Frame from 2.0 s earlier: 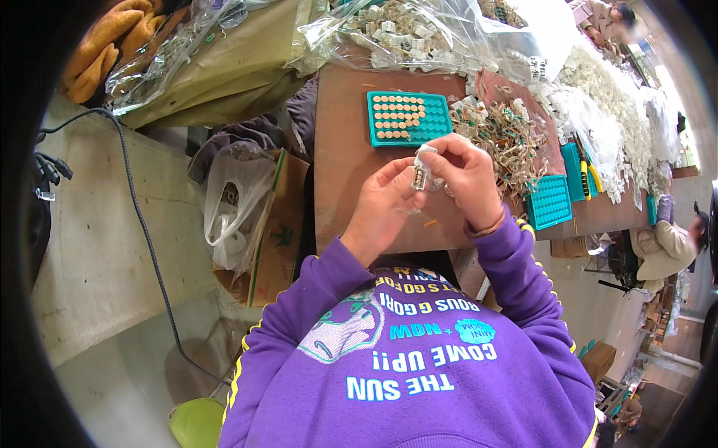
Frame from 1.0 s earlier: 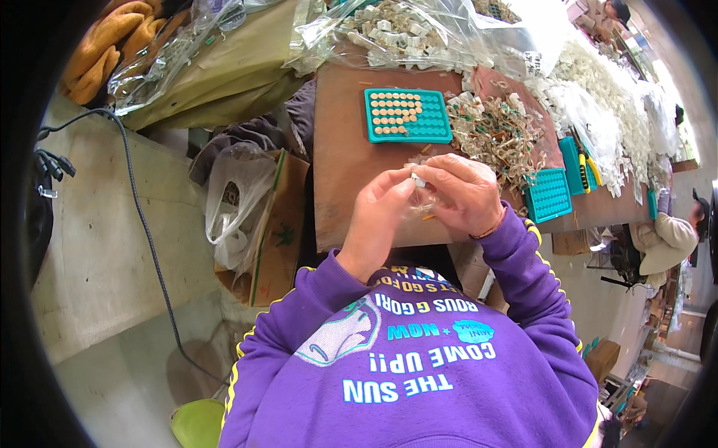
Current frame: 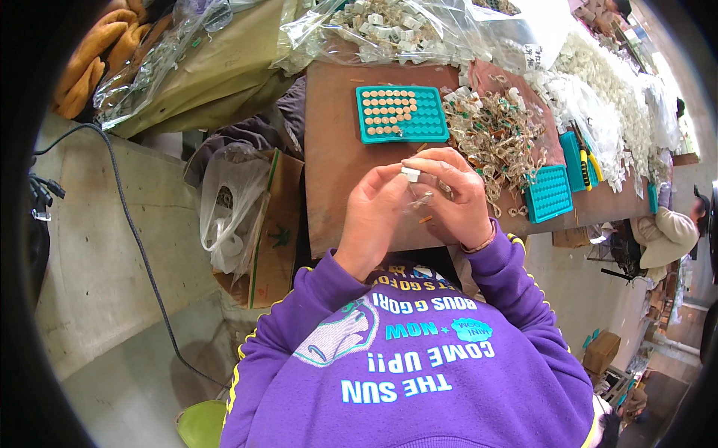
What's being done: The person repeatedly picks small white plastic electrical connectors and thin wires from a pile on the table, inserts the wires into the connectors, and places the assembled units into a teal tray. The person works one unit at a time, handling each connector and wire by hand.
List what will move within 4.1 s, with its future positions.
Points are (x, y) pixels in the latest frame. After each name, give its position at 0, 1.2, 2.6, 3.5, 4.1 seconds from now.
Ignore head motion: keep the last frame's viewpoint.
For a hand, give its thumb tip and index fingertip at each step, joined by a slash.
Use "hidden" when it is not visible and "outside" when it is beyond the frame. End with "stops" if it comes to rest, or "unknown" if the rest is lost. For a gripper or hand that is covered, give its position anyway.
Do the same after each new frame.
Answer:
white plastic battery case with thin wire: (411, 175) (385, 174) (418, 179) (421, 192) (416, 187)
left hand: (400, 175)/(406, 166) (368, 178)/(372, 167) (404, 174)/(413, 165) (414, 182)/(421, 175) (403, 178)/(413, 172)
right hand: (421, 186)/(410, 163) (436, 169)/(433, 161) (438, 177)/(434, 162) (434, 187)/(428, 179) (426, 184)/(430, 177)

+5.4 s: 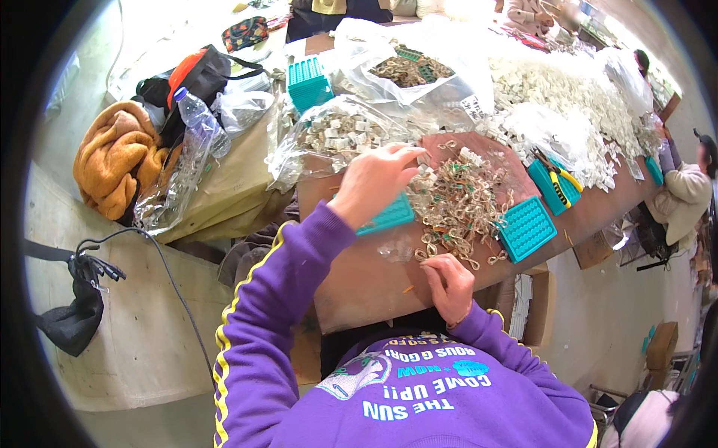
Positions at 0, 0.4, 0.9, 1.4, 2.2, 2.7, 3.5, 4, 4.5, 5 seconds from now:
white plastic hinged battery case: (471, 157) (471, 157) (473, 150) (474, 143) (347, 271) (366, 292) (359, 270) (367, 267) (388, 285) (370, 266)
coiled thin wire with green circuit board: hidden hidden hidden hidden (387, 280) (391, 266) (406, 279) (398, 289) (399, 324) (394, 304)
left hand: (409, 168)/(418, 151) (437, 148)/(444, 141) (405, 187)/(403, 184) (380, 272)/(377, 260) (350, 274)/(353, 254) (376, 289)/(369, 287) (364, 276)/(370, 259) (375, 281)/(361, 275) (391, 309)/(378, 295) (374, 279)/(364, 276)
right hand: (425, 270)/(426, 265) (420, 276)/(422, 270) (486, 184)/(485, 178) (479, 148)/(482, 144) (404, 273)/(396, 257) (396, 265)/(388, 261) (399, 257)/(387, 251) (386, 273)/(384, 274) (391, 301)/(393, 298) (387, 288)/(388, 286)

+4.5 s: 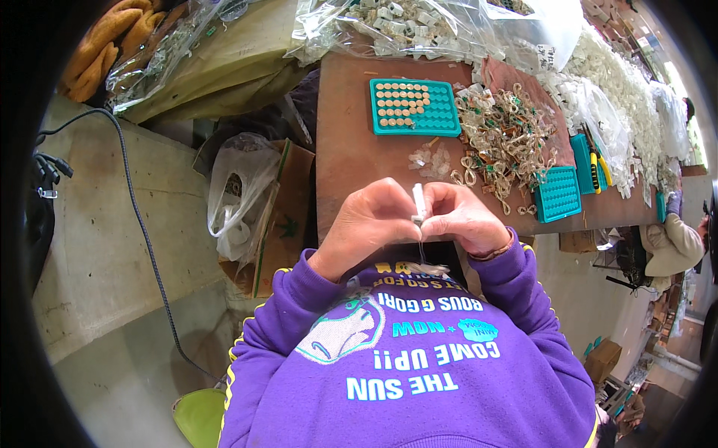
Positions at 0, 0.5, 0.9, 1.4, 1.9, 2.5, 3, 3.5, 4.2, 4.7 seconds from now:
white plastic hinged battery case: (418, 204) (399, 175) (397, 178) (393, 157) (398, 144) (393, 142) (397, 141) (405, 141) stops
coiled thin wire with green circuit board: (424, 255) (419, 229) (414, 220) (409, 210) (403, 200) (402, 199) (408, 195) (415, 200) stops
small stack of button batteries: hidden hidden hidden hidden hidden hidden (424, 118) (405, 149) (404, 155) hidden
left hand: (419, 235)/(408, 214) (402, 192)/(390, 186) (401, 192)/(389, 187) (384, 158)/(393, 159) (384, 147)/(392, 148) (379, 144)/(389, 143) (384, 147)/(391, 143) (394, 148)/(397, 146) stops
right hand: (421, 226)/(421, 222) (415, 207)/(415, 205) (420, 205)/(423, 198) (424, 181)/(423, 171) (428, 87)/(427, 82) (439, 93)/(435, 89) (434, 122)/(434, 117) (411, 165)/(418, 154) (414, 151)/(412, 143) (412, 158)/(407, 142)

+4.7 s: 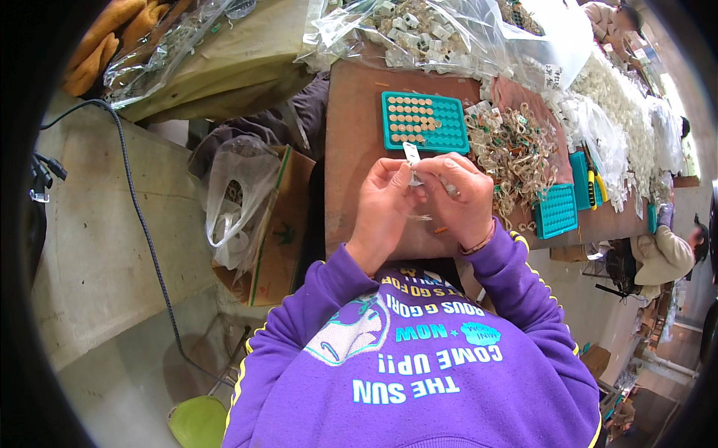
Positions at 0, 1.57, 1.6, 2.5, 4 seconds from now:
white plastic hinged battery case: (413, 162) (423, 167) (423, 167) (439, 189) (409, 189)
coiled thin wire with green circuit board: (421, 217) (424, 223) (424, 223) (427, 244) (421, 233)
small stack of button batteries: hidden (425, 181) (425, 181) (435, 199) hidden
left hand: (399, 163)/(406, 164) (413, 170)/(413, 170) (412, 169)/(413, 170) (422, 184)/(434, 176) (395, 186)/(406, 173)
right hand: (423, 176)/(420, 161) (429, 176)/(431, 167) (428, 177)/(430, 167) (437, 175)/(433, 168) (441, 200)/(442, 194)

